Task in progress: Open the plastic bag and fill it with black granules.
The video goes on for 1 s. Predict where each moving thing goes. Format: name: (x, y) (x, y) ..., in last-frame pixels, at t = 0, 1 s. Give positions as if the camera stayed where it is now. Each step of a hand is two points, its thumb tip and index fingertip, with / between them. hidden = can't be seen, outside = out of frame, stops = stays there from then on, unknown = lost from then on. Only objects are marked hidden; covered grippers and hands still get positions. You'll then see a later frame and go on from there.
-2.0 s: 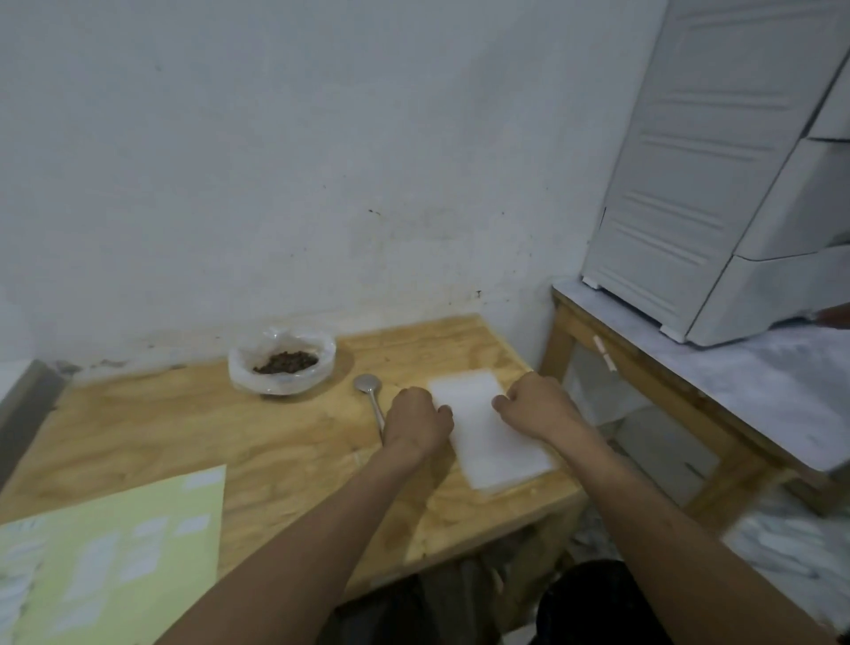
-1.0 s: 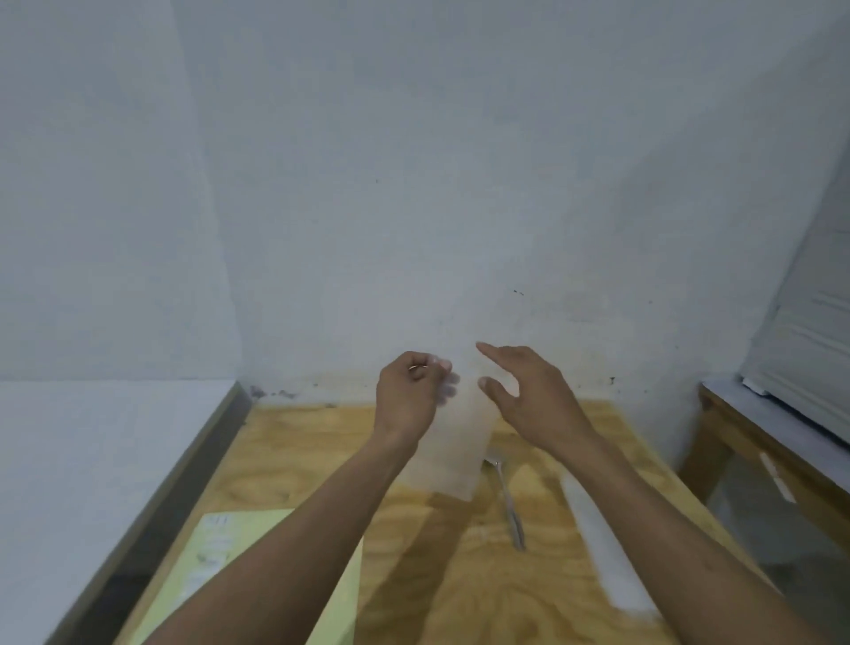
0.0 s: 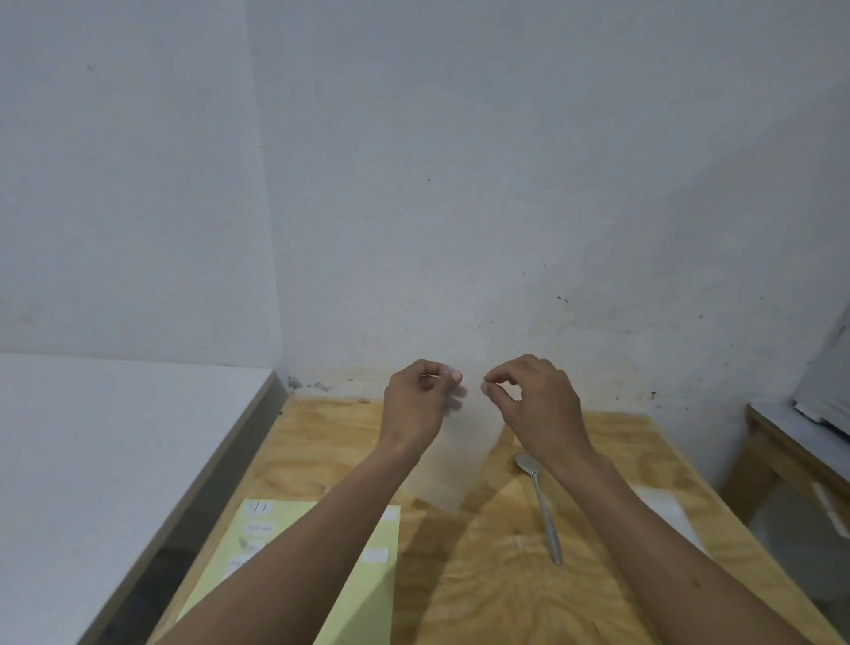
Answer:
left hand: (456, 373)/(454, 380) (456, 396)/(463, 403)
right hand: (487, 384)/(485, 384) (480, 401)/(480, 396)

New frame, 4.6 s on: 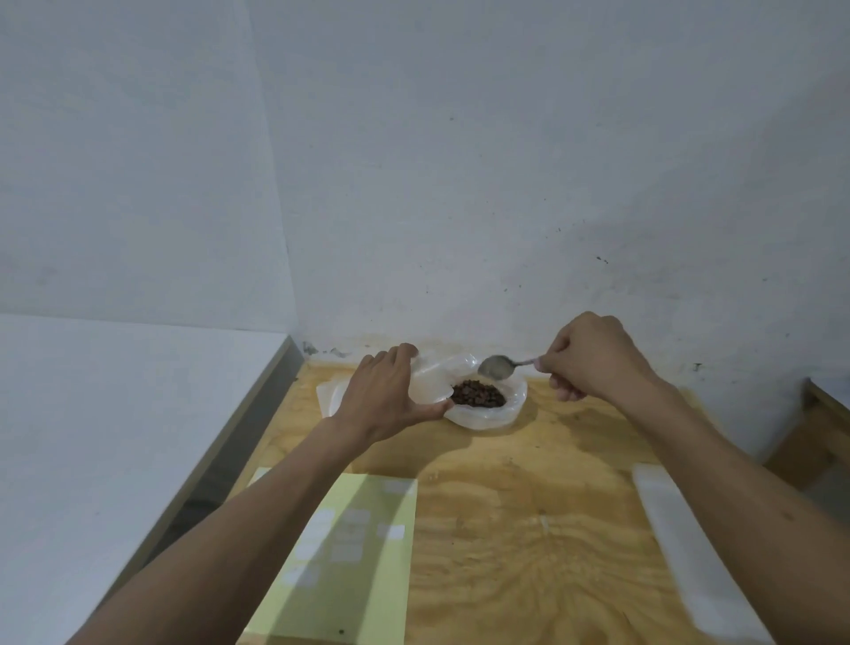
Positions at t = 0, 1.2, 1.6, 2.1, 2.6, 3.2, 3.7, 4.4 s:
translucent plastic bag: (422, 383) (430, 394) (426, 387) (428, 374) (428, 382) (430, 381) (439, 366) (432, 367)
metal spoon: (529, 362) (531, 387) (527, 363) (511, 327) (505, 382) (534, 350) (537, 335) (504, 397)
left hand: (453, 397)/(413, 352) (460, 407)/(426, 354) (459, 397)/(422, 353) (461, 385)/(417, 346) (461, 395)/(420, 359) (465, 392)/(425, 356) (477, 377)/(434, 351) (463, 376)/(425, 348)
right hand: (545, 364)/(554, 380) (556, 384)/(542, 400) (557, 362)/(545, 372) (528, 306)/(526, 337) (516, 370)/(516, 404) (556, 343)/(545, 359) (562, 318)/(544, 344) (518, 390)/(512, 413)

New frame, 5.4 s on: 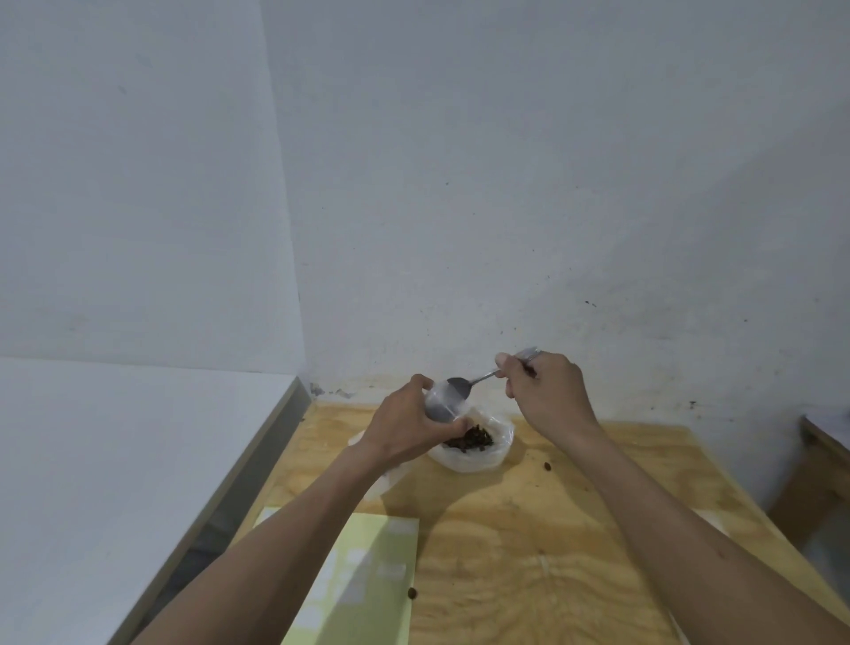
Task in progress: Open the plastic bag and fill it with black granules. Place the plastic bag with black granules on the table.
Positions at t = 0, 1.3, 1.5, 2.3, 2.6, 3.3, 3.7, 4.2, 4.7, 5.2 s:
translucent plastic bag: (436, 406) (430, 409) (450, 412) (439, 459) (440, 453) (432, 434) (429, 427) (382, 417) (361, 452) (359, 453)
metal spoon: (491, 374) (504, 488) stops
left hand: (472, 417)/(432, 388) (478, 419)/(424, 370) (496, 433)/(440, 367) (433, 388)/(436, 396) (433, 388)/(438, 396) (412, 373)/(414, 391) (395, 369)/(400, 386) (358, 399)/(355, 408) (323, 451)/(320, 436) (320, 448)/(317, 436)
right hand: (504, 354)/(501, 384) (533, 422)/(514, 408) (483, 376)/(478, 406) (454, 394)/(457, 395) (454, 392)/(454, 393) (454, 387)/(457, 388) (457, 381)/(457, 387) (405, 433)/(408, 433) (396, 456)/(395, 453) (390, 457)/(388, 467)

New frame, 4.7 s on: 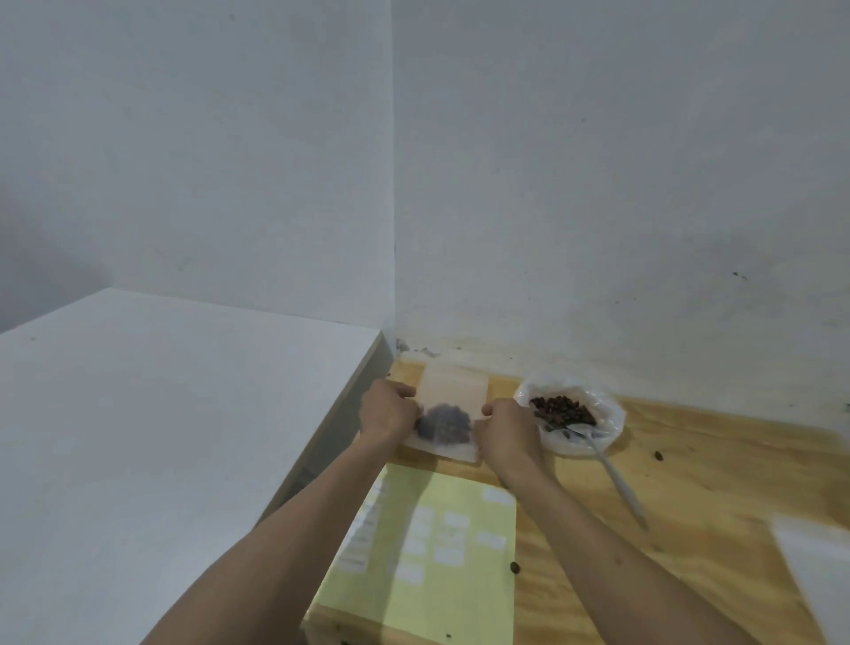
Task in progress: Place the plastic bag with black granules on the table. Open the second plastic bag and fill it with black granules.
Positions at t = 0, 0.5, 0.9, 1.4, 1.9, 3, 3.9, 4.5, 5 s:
translucent plastic bag: (821, 572) (821, 572) (821, 572) (821, 572) outside (585, 463) (625, 494) (587, 482) (595, 418)
left hand: (414, 409)/(410, 394) (411, 406)/(405, 393) (559, 386)/(554, 373) (846, 600)/(800, 586) (807, 583)/(793, 590) (581, 388)/(574, 415) (588, 414)/(580, 435) (583, 378)/(572, 413) (628, 482)/(579, 373)
right hand: (489, 423)/(486, 420) (482, 423)/(480, 433) (663, 394)/(668, 426) outside outside (624, 406)/(617, 384) (640, 406)/(628, 414) (596, 425)/(606, 420) (624, 397)/(632, 418)

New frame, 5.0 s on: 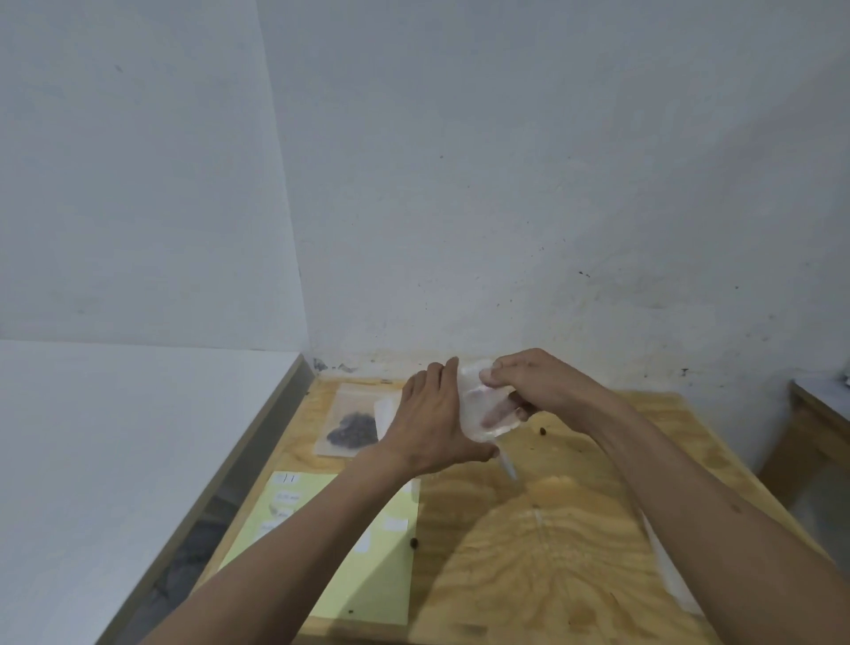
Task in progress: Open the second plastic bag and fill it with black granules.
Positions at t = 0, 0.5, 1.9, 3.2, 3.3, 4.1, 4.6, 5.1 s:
translucent plastic bag: (474, 402) (472, 401) (398, 446) (416, 435) (415, 436) (397, 434) (400, 437) (411, 429)
metal spoon: (507, 464) (507, 464) (491, 406) (520, 357) (526, 354) (488, 402) (522, 366) (515, 351)
left hand: (498, 450)/(458, 365) (492, 429)/(463, 385) (451, 425)/(414, 396) (472, 395)/(440, 371) (470, 394)/(439, 371) (447, 398)/(421, 377) (450, 400)/(423, 377) (465, 388)/(435, 371)
right hand: (485, 378)/(492, 395) (465, 406)/(467, 402) (515, 402)/(503, 421) (550, 350)/(552, 380) (558, 347)/(558, 376) (510, 398)/(512, 409) (556, 362)/(558, 377) (542, 339)/(549, 363)

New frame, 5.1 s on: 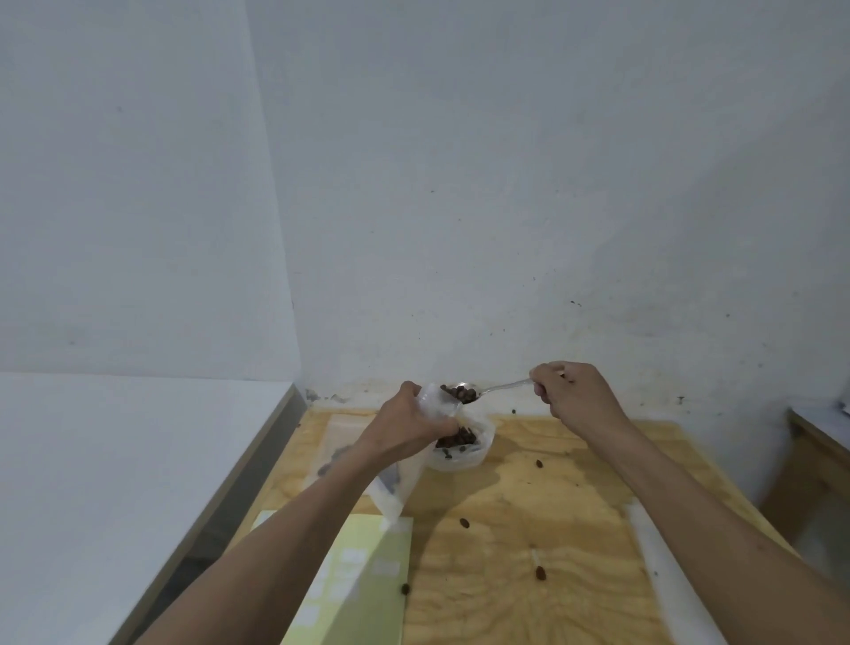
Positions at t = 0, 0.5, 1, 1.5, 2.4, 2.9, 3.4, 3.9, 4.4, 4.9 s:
translucent plastic bag: (404, 465) (397, 461) (392, 462) (381, 463) (390, 461) (386, 461) (392, 466) (418, 468) (457, 444) (465, 457)
metal spoon: (507, 386) (514, 395) (485, 424) (486, 425) (498, 379) (488, 440) (489, 462) (500, 484) (500, 484) hidden
left hand: (459, 422)/(428, 404) (448, 415)/(420, 395) (440, 416)/(412, 400) (431, 417)/(402, 400) (439, 413)/(405, 388) (430, 406)/(391, 383) (441, 414)/(403, 387) (485, 432)/(431, 384) (430, 381)/(432, 392) (440, 385)/(444, 397)
right hand: (535, 372)/(542, 397) (550, 387)/(550, 407) (506, 406)/(521, 434) (520, 418)/(520, 431) (521, 361)/(532, 393) (534, 464)/(499, 433) (512, 495)/(487, 445) (466, 385)/(464, 408) (476, 385)/(477, 359) (461, 389)/(462, 396)

